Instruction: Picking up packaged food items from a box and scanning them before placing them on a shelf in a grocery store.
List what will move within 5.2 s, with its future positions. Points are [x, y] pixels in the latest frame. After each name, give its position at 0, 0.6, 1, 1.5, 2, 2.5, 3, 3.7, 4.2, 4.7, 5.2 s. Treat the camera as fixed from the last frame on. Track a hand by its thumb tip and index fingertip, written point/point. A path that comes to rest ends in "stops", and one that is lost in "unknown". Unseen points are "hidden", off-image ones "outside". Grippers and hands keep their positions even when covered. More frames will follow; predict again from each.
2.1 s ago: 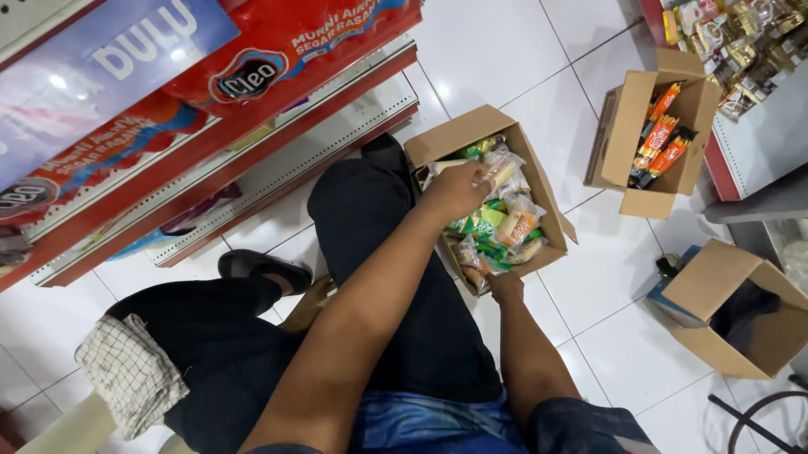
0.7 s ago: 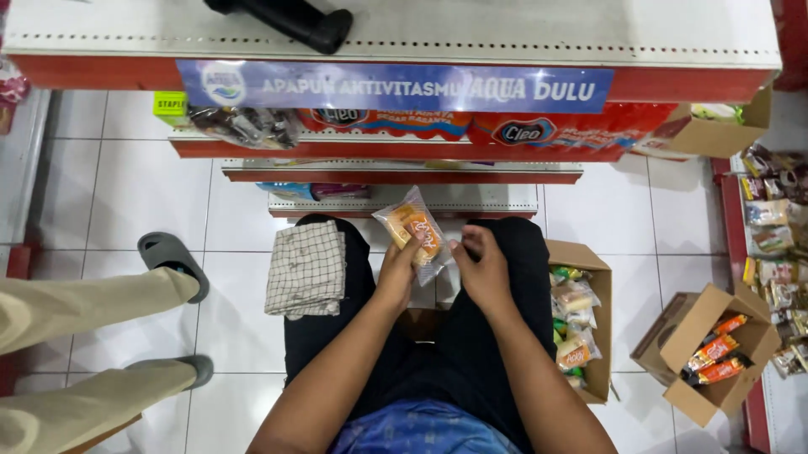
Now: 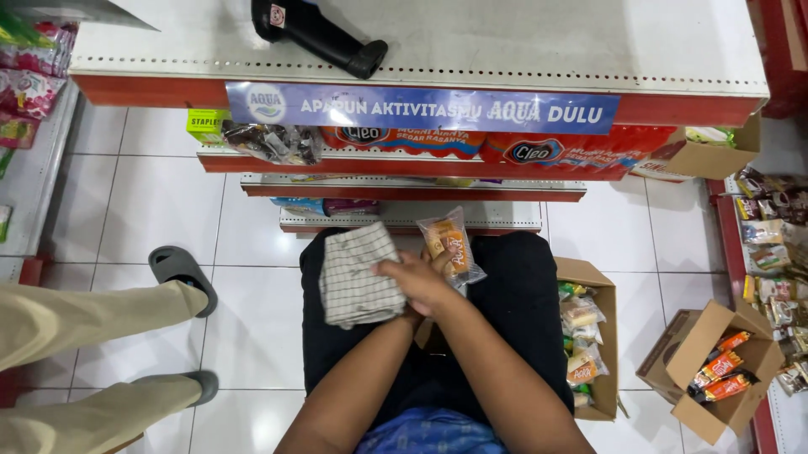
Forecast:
orange-labeled Aoka bread packet: [451, 250] [453, 253] [461, 259] [446, 233] [453, 257] [423, 229] [444, 252] [440, 240] [428, 233] [436, 243] [440, 254]
white checkered cloth: [360, 275] [556, 266] [575, 241] [451, 260] [538, 254] [432, 267] [317, 263] [299, 279] stops
black handheld barcode scanner: [316, 34] [316, 34] [316, 34] [316, 34] [316, 34] [316, 34] [316, 34] [305, 15] [504, 238] [475, 271] [468, 278]
left hand: [448, 245]/[446, 232] [455, 247]/[452, 241] [451, 243]/[452, 238] [395, 224]/[443, 238] [432, 234]/[459, 242] [417, 237]/[442, 236] [415, 229]/[446, 238] [437, 231]/[448, 227] [419, 223]/[427, 217] [418, 220]/[428, 221] [427, 224]/[431, 247]
right hand: [372, 271]/[380, 266] [562, 269]/[568, 257] [570, 258]/[588, 222] [446, 299]/[432, 264] [559, 252]/[545, 241] [435, 290]/[426, 264] [312, 318]/[308, 270] [333, 66]/outside [475, 272]/[487, 233] [486, 294]/[488, 269] [480, 299]/[485, 281]

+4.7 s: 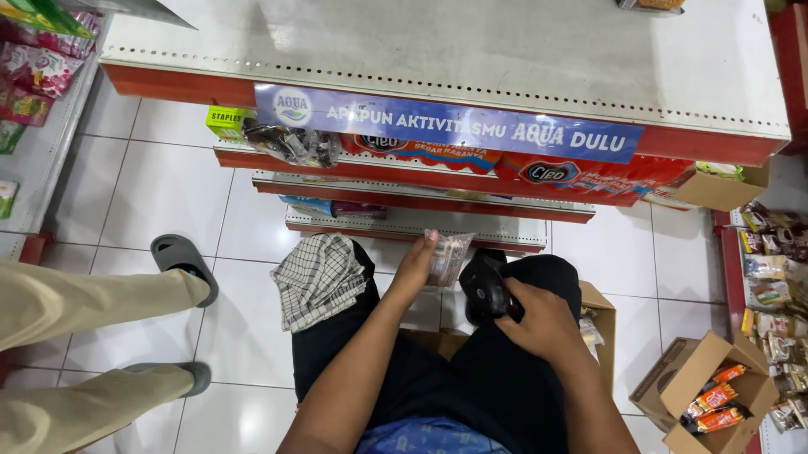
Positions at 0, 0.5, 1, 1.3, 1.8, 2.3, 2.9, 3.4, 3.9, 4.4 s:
orange-labeled Aoka bread packet: [448, 259] [451, 270] [449, 271] [453, 258] [451, 254] [440, 251] [464, 256] [471, 187] outside outside
black handheld barcode scanner: [491, 290] [484, 296] [487, 266] [446, 116] [347, 37] [346, 59] stops
left hand: [433, 235]/[441, 237] [442, 239]/[442, 263] [431, 233]/[452, 243] [449, 250]/[459, 246] [420, 232]/[464, 235] [448, 253]/[428, 238] [456, 271]/[450, 254] [473, 226]/[452, 183] [531, 28]/[519, 5] outside
right hand: [499, 314]/[501, 289] [493, 318]/[498, 301] [493, 304]/[486, 271] [451, 168]/[472, 98] [364, 81]/[370, 13] [455, 261]/[469, 239] [459, 269]/[469, 251] [589, 158]/[591, 147] [569, 102]/[582, 83] [557, 111]/[567, 89]

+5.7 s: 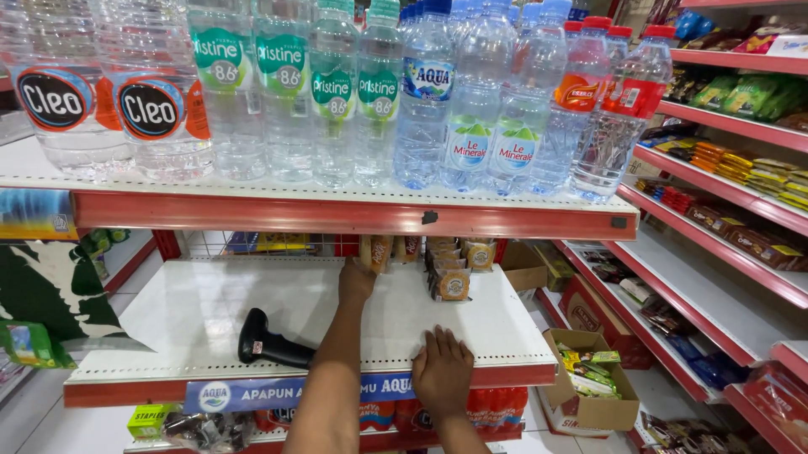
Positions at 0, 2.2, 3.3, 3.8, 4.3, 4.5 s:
left hand: [373, 271]/[356, 258] outside outside outside outside outside
right hand: [425, 348]/[429, 332] outside outside outside outside outside

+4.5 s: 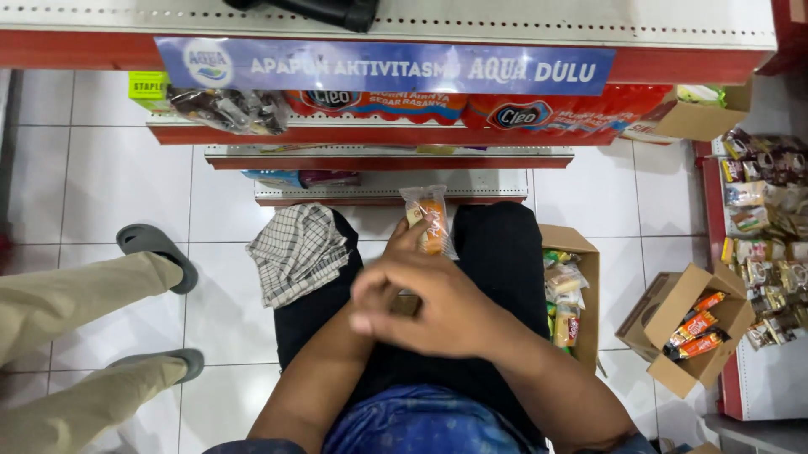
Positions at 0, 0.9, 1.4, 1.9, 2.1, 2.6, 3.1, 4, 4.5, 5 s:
orange-labeled Aoka bread packet: [428, 222] [448, 224] [447, 223] [447, 226] [449, 228] [446, 230] [446, 230] [446, 229] [446, 229] [473, 238]
white checkered cloth: [298, 253] [312, 253] [309, 256] [310, 255] [311, 256] [304, 261] [310, 261] [305, 259] [315, 252] [419, 186]
left hand: [435, 239]/[429, 218] [449, 218]/[436, 217] [451, 219]/[432, 217] [447, 221]/[439, 220] [450, 222]/[440, 218] [449, 223]/[441, 220] [448, 224]/[444, 220] [448, 223]/[445, 219] [448, 222]/[445, 219] [419, 222]/[422, 218]
right hand: [368, 323]/[367, 297] [352, 235]/[328, 211] [331, 234]/[305, 237] [322, 263]/[325, 249] [320, 273]/[319, 246] [292, 261]/[302, 254] [305, 267]/[298, 253] [321, 261]/[322, 205] [317, 276]/[300, 252] [416, 182]/[425, 167]

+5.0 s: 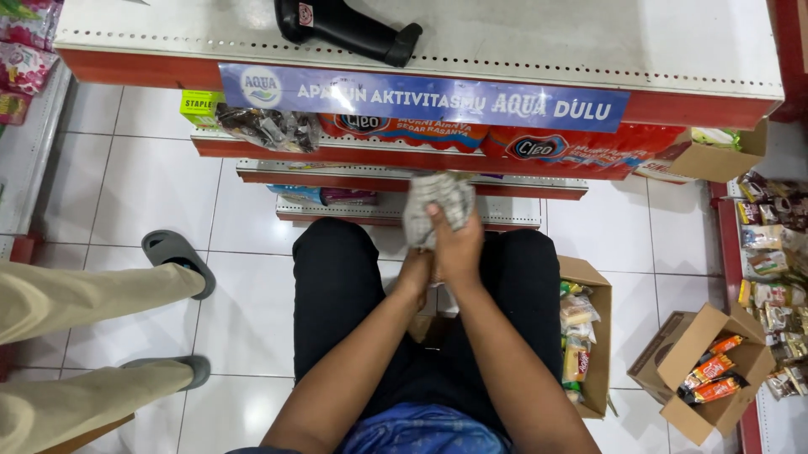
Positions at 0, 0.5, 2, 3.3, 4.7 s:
orange-labeled Aoka bread packet: [486, 261] [526, 276] [420, 232] [402, 233] [439, 233]
white checkered cloth: [438, 208] [419, 225] [428, 266] [431, 285] [324, 257]
black handheld barcode scanner: [345, 26] [345, 26] [345, 26] [345, 26] [412, 62]
left hand: [433, 243]/[436, 240] [529, 283]/[521, 249] [369, 227]/[421, 231] [374, 212]/[412, 211] [429, 218]/[435, 215]
right hand: [435, 204]/[444, 190] [432, 238]/[441, 223] [451, 295]/[420, 267] [444, 281]/[436, 263] [415, 131]/[451, 52]

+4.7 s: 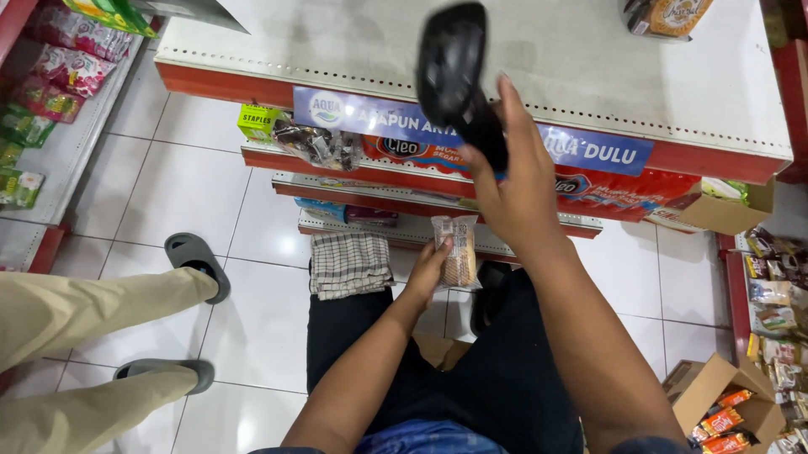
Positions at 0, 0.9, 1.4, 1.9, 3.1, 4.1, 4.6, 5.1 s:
orange-labeled Aoka bread packet: [457, 252] [466, 252] [466, 256] [464, 261] [444, 260] [483, 248] [471, 252] [477, 246]
black handheld barcode scanner: [465, 88] [503, 280] [474, 177] [378, 40] stops
left hand: [449, 236]/[454, 235] [467, 256]/[461, 234] [466, 247]/[462, 236] [461, 246]/[457, 247] [434, 246]/[456, 248] [455, 250]/[459, 249] stops
right hand: [460, 148]/[501, 82] [517, 305]/[517, 274] [475, 219]/[489, 161] [385, 76]/[386, 22] [448, 283]/[464, 246] [476, 266]/[471, 251] [467, 275]/[473, 254] [475, 272]/[476, 253]

